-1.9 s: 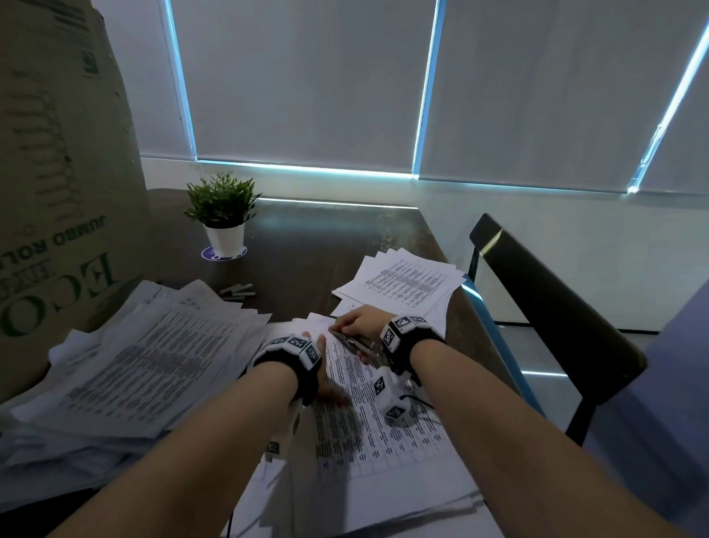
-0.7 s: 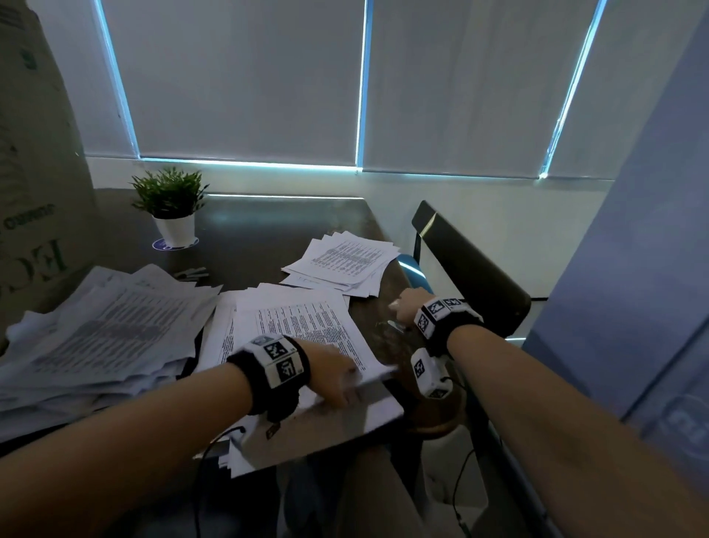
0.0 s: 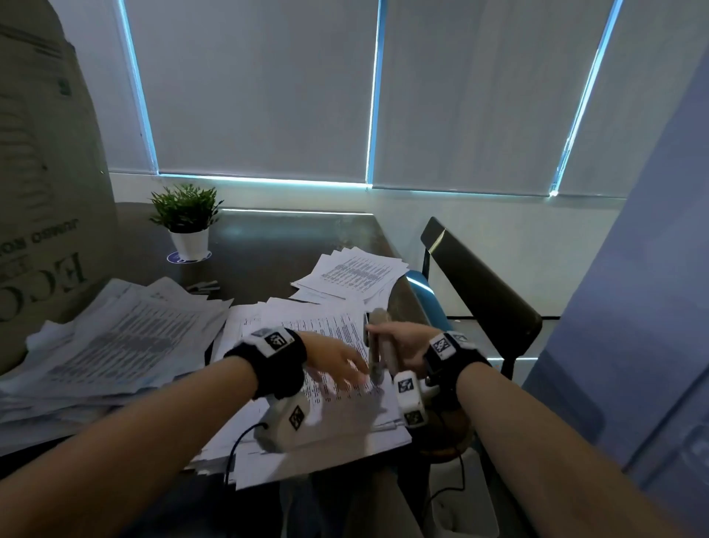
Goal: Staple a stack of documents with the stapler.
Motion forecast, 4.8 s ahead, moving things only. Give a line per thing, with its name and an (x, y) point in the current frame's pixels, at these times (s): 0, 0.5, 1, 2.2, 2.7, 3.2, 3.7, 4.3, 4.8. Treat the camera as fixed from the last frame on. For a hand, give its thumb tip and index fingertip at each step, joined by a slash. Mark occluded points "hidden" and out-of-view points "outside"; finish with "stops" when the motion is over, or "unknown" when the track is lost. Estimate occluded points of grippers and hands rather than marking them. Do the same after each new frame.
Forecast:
grey metal stapler: (380, 342) (380, 317) (378, 307) (393, 302) (392, 294) (375, 298) (370, 278) (363, 291) (378, 284)
set of printed sheets: (327, 366) (325, 328) (328, 323) (340, 317) (340, 312) (307, 280) (328, 261) (320, 280) (348, 272)
left hand: (359, 382)/(364, 373) (277, 323)/(274, 322) (296, 300)/(288, 294) (264, 265)/(277, 276) (285, 257)/(304, 261) (270, 264)/(270, 263) (306, 320)/(285, 317) (313, 352)/(284, 309) (312, 352)/(284, 311)
right hand: (362, 329)/(366, 345) (365, 310)/(364, 312) (364, 303)/(368, 304) (381, 291)/(383, 298) (381, 282)/(384, 287) (363, 282)/(358, 291) (362, 265)/(363, 276) (352, 281)/(356, 292) (367, 272)/(376, 288)

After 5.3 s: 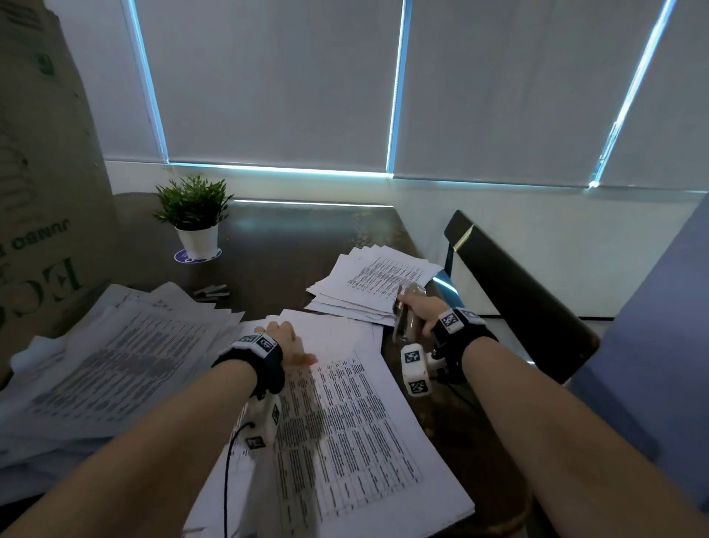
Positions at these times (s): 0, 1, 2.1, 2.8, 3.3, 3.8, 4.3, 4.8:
grey metal stapler: (407, 314) (337, 373) (321, 382) (355, 375) (427, 364) (432, 353) (405, 323) (405, 360)
set of printed sheets: (341, 427) (362, 471) (365, 481) (366, 474) (371, 473) (361, 441) (339, 356) (324, 314)
left hand: (317, 355)/(290, 338) (292, 373)/(304, 368) (307, 390)/(299, 388) (308, 388)/(301, 384) (285, 403)/(282, 377) (302, 400)/(285, 391) (301, 336)/(302, 333) (269, 331)/(269, 329)
right hand: (390, 295)/(401, 308) (333, 381)/(340, 359) (316, 374)/(307, 363) (341, 352)/(330, 352) (426, 359)/(408, 353) (418, 348)/(435, 356) (390, 320)/(392, 326) (387, 352)/(375, 356)

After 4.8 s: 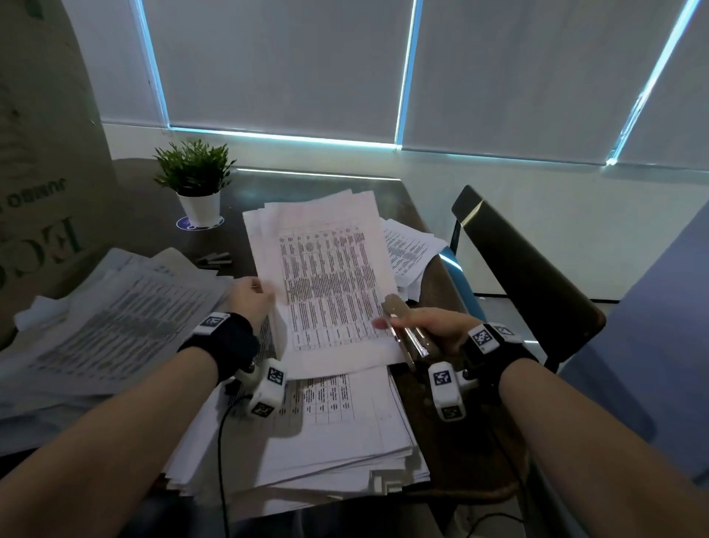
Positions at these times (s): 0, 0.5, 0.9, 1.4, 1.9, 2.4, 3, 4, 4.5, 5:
grey metal stapler: (408, 331) (400, 253) (400, 272) (345, 301) (358, 313) (344, 320) (325, 316) (324, 318) (317, 311) (321, 320)
set of printed sheets: (327, 283) (399, 223) (378, 251) stops
set of printed sheets: (321, 405) (321, 405) (321, 405) (321, 405) (333, 397) (335, 395) (330, 400) (335, 405) stops
left hand: (270, 299)/(271, 297) (319, 323)/(270, 288) (322, 328)/(271, 293) (336, 351)/(313, 315) (300, 326)/(268, 319) (310, 310)/(303, 321) (308, 326)/(301, 330) (315, 334)/(297, 339) stops
right hand: (389, 323)/(377, 326) (385, 246)/(391, 255) (381, 261)/(395, 276) (338, 283)/(337, 296) (353, 300)/(349, 308) (328, 321)/(333, 297) (317, 312)/(316, 300) (312, 314)/(323, 306) (311, 307)/(307, 293) (309, 311)/(301, 308)

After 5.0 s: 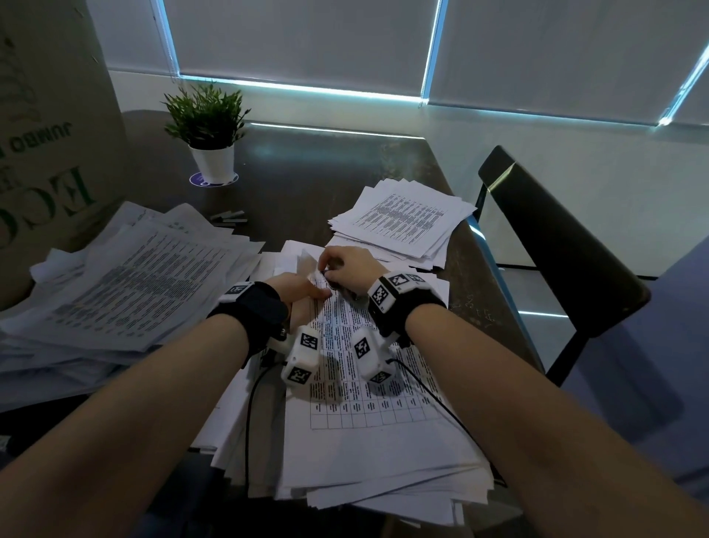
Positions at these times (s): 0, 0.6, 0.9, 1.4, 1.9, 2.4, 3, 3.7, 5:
grey metal stapler: (341, 284) (357, 286) (411, 304) (432, 319) (454, 337) (477, 354) (477, 354) (476, 323) (436, 286)
set of printed sheets: (360, 372) (357, 362) (366, 353) (372, 333) (402, 203) (372, 194) (383, 218) stops
left hand: (331, 297)/(316, 297) (333, 296)/(316, 293) (326, 302)/(312, 303) (327, 299)/(324, 286) (341, 252)/(345, 248) (342, 232)/(319, 233) (305, 290)/(272, 259) (453, 312)/(441, 302) (319, 276)/(301, 270)
right hand: (329, 274)/(320, 271) (350, 261)/(348, 259) (410, 275)/(401, 278) (452, 311)/(446, 315) (456, 227)/(449, 238) (442, 231)/(430, 245) (422, 239)/(418, 240) (470, 311)/(479, 319) (433, 278)/(431, 286)

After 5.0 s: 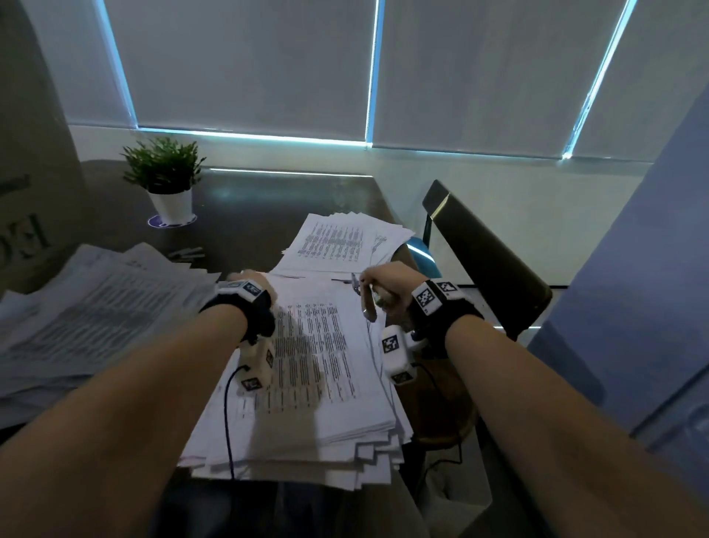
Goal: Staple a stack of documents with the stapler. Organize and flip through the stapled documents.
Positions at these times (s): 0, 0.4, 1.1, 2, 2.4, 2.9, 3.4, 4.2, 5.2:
grey metal stapler: (373, 298) (343, 322) (342, 319) (313, 318) (312, 320) (314, 321) (305, 316) (323, 322) (386, 322)
set of printed sheets: (308, 361) (293, 364) (325, 401) (318, 393) (317, 395) (316, 410) (322, 410) (313, 409) (329, 409)
left hand: (270, 298)/(255, 295) (269, 300)/(240, 301) (289, 334)/(278, 292) (295, 336)/(286, 331) (297, 333)/(284, 331) (303, 343)/(279, 313) (310, 349)/(286, 303) (322, 362)/(291, 306) (333, 358)/(283, 349)
right hand: (367, 290)/(365, 297) (337, 306)/(338, 315) (329, 316)/(319, 296) (306, 305)/(292, 300) (306, 313)/(300, 308) (306, 316)/(304, 304) (300, 311)/(293, 303) (315, 309)/(303, 310) (376, 309)/(374, 314)

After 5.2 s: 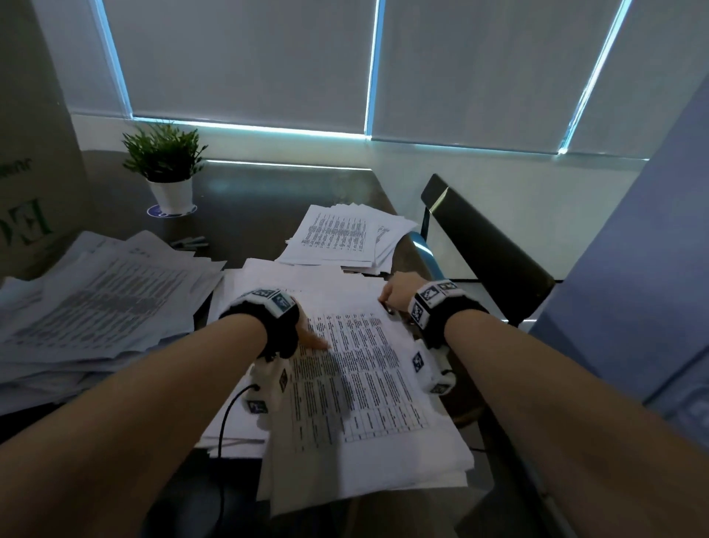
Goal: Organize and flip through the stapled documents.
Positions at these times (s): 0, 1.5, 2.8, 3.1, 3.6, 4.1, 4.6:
grey metal stapler: (393, 310) hidden hidden hidden hidden (432, 344) (432, 344)
set of printed sheets: (354, 383) (352, 384) (364, 384) (345, 335) (311, 258) (305, 255) (335, 210)
left hand: (346, 341)/(292, 336) (292, 327)/(292, 335) (351, 312)/(350, 292) (321, 267)/(329, 268) (274, 203)/(255, 188) (219, 228)/(220, 235) (300, 292)/(257, 280)
right hand: (385, 295)/(382, 301) (326, 360)/(357, 326) (362, 311)/(367, 304) (351, 266)/(349, 255) (348, 262)/(358, 266) (365, 261)/(370, 269) (369, 229)/(364, 227)

